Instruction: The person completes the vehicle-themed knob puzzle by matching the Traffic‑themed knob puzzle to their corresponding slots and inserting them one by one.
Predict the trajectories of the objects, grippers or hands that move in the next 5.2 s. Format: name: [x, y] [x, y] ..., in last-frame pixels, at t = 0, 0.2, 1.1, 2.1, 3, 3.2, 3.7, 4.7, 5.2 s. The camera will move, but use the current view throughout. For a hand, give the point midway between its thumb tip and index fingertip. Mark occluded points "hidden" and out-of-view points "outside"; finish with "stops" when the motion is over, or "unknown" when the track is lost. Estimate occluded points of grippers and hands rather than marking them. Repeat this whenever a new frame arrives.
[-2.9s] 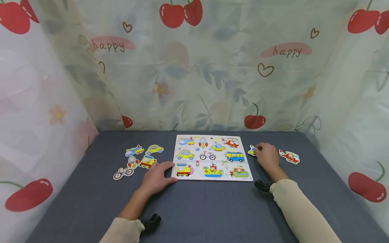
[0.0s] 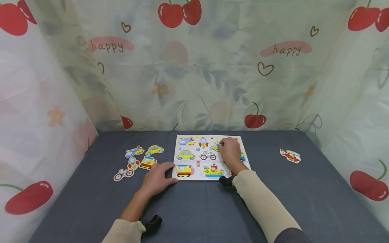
right hand: [218, 144] [218, 144] [217, 144] [218, 143] [234, 141] [241, 141] [256, 142] [279, 149] [287, 153]

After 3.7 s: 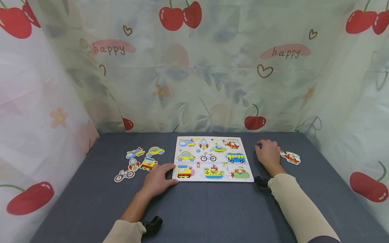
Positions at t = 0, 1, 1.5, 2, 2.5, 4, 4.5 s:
red helicopter puzzle piece: [291, 158] [290, 157] [289, 157] [290, 157] [290, 157] [274, 152] [265, 149]
right hand: [256, 144] [279, 150] [287, 154] [290, 155] [289, 156] [274, 150] [265, 148]

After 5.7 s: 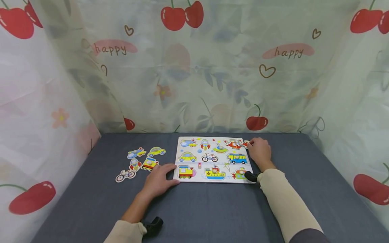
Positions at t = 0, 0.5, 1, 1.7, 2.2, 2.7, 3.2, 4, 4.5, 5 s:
red helicopter puzzle piece: [246, 144] [241, 144] [237, 144] [232, 143] stops
right hand: [248, 143] [243, 143] [239, 143] [233, 142] [233, 143] [233, 143] [236, 143] [246, 151] [246, 157] [246, 158]

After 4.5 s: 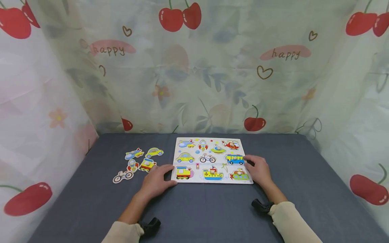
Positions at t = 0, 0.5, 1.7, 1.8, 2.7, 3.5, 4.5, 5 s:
yellow car puzzle piece: [154, 153] [154, 153] [155, 151] [156, 151] [155, 151] [165, 149] stops
left hand: [177, 171] [176, 171] [158, 148] [157, 149] [156, 148] [165, 148] stops

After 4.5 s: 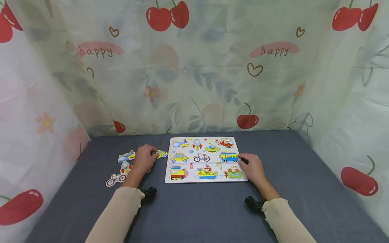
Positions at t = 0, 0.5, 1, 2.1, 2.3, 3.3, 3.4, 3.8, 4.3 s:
yellow car puzzle piece: [159, 155] [160, 153] [170, 151] [180, 157] stops
left hand: [160, 151] [161, 150] [170, 149] [181, 154] [181, 154] [181, 155] [181, 156] [176, 156] [169, 155]

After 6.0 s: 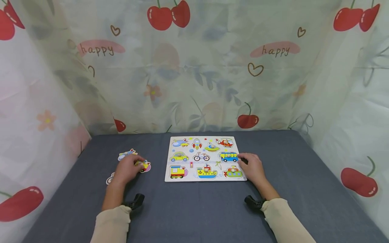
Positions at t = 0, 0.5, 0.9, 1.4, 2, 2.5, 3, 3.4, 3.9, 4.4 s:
red and yellow train puzzle piece: [142, 166] [142, 166] [143, 162] [149, 161] [159, 163] [171, 167] [177, 171] stops
left hand: [146, 162] [145, 162] [145, 159] [150, 158] [161, 159] [172, 164] [178, 167] [179, 168] stops

